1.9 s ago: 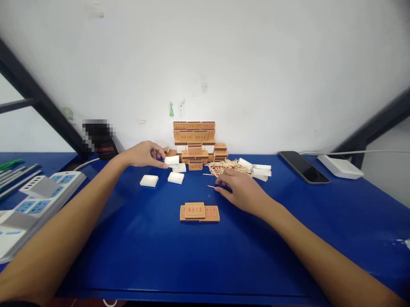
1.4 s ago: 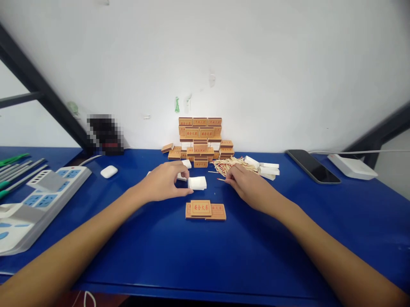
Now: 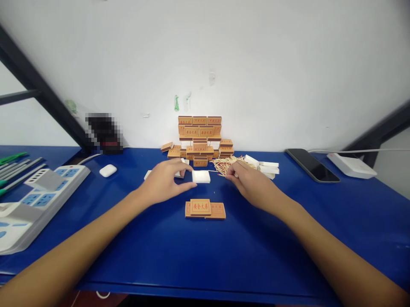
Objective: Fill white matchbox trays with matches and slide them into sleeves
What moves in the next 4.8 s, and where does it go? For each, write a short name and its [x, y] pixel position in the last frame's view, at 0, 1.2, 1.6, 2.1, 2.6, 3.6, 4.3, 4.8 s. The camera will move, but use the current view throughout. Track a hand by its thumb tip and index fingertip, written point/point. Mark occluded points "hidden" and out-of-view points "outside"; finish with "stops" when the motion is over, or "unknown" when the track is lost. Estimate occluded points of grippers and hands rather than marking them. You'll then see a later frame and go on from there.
white matchbox tray: [201, 177] [203, 184] stops
red-tipped wooden match: hidden hidden [212, 169] [217, 182] [222, 197] [203, 188] hidden hidden
left hand: [195, 184]/[192, 173] [201, 193]/[200, 183] [199, 192]/[199, 182] stops
right hand: [229, 174]/[230, 179] [209, 184]/[210, 192] [215, 169]/[215, 169] [213, 169]/[213, 173] [222, 188]/[228, 190] [205, 186]/[207, 187] [224, 173]/[230, 176] [230, 171]/[233, 177]

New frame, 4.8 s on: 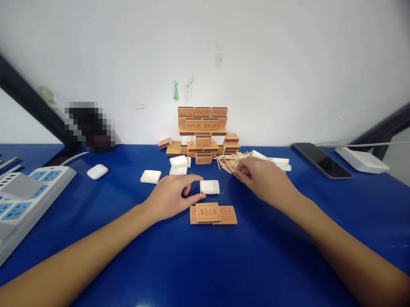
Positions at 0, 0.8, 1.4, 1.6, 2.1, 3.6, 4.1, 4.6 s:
red-tipped wooden match: hidden hidden hidden [225, 172] [208, 190] hidden hidden hidden
right hand: [238, 170]/[242, 176] [229, 163]/[232, 169] [221, 165]/[224, 170] [229, 170]/[234, 176] [215, 187]/[214, 188] [215, 176]/[217, 182] [215, 159]/[220, 160] [218, 162]/[219, 162]

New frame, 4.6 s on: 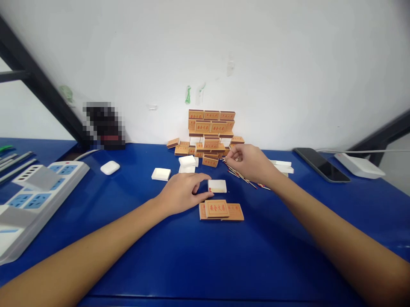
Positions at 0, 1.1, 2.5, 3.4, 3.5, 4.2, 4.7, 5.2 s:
red-tipped wooden match: [225, 159] [216, 184] hidden hidden hidden hidden hidden hidden
red-tipped wooden match: hidden hidden [241, 169] [218, 189] [218, 189] hidden hidden hidden
right hand: [227, 162]/[228, 162] [218, 184]/[217, 185] [243, 170]/[250, 175] [222, 188]/[221, 192] [222, 188]/[222, 191] [218, 190]/[224, 193] [223, 188]/[225, 193] [217, 192]/[223, 197]

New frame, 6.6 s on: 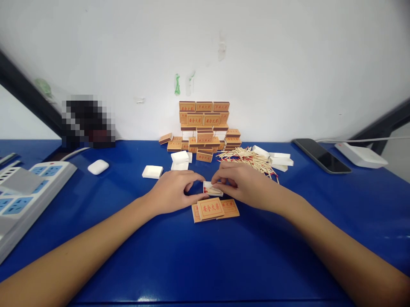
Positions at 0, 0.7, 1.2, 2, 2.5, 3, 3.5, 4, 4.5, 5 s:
red-tipped wooden match: hidden hidden hidden [237, 181] [211, 186] hidden hidden hidden hidden hidden
red-tipped wooden match: hidden hidden hidden hidden hidden hidden [224, 167] [226, 175] [226, 179] [211, 187]
right hand: [216, 184]/[213, 187] [213, 188]/[218, 191] [215, 186]/[219, 190] [241, 180]/[244, 182] [215, 185]/[218, 189] [246, 169]/[252, 173] [227, 166]/[231, 170] [231, 175]/[236, 178] [229, 177]/[233, 182] [217, 183]/[218, 187]

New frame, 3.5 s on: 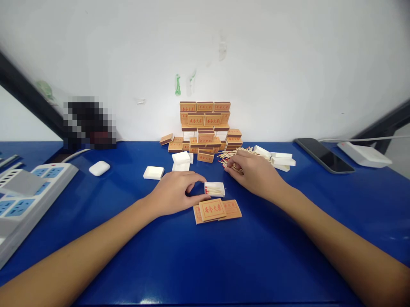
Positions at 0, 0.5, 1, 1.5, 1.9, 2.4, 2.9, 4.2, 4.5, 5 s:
red-tipped wooden match: [225, 168] [227, 176] [228, 179] [213, 188] hidden hidden hidden hidden hidden hidden
red-tipped wooden match: hidden hidden hidden hidden hidden hidden [226, 170] [212, 183] [213, 185] hidden
right hand: [228, 166]/[233, 170] [233, 176]/[238, 179] [230, 177]/[235, 182] [218, 184]/[220, 188] [229, 179]/[232, 184] [214, 186]/[218, 190] [229, 168]/[231, 170] [214, 179]/[213, 184] [217, 183]/[217, 186] [226, 165]/[228, 167]

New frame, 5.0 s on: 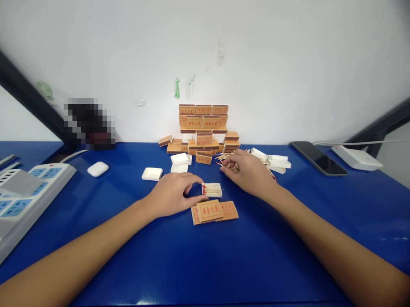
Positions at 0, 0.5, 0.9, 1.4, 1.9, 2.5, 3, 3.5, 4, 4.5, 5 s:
red-tipped wooden match: [220, 166] [218, 174] [219, 177] [221, 180] [221, 180] [221, 180] [220, 181] [212, 186] hidden hidden hidden
red-tipped wooden match: hidden hidden hidden hidden hidden hidden hidden hidden [222, 164] [220, 165] [213, 183]
right hand: [223, 167]/[225, 168] [222, 174]/[225, 178] [223, 176]/[227, 180] [223, 175]/[226, 178] [223, 168]/[223, 170] [225, 175]/[227, 179] [220, 179]/[225, 184] [217, 185]/[219, 188] [228, 165]/[228, 168] [224, 164]/[224, 166] [215, 181]/[219, 185]

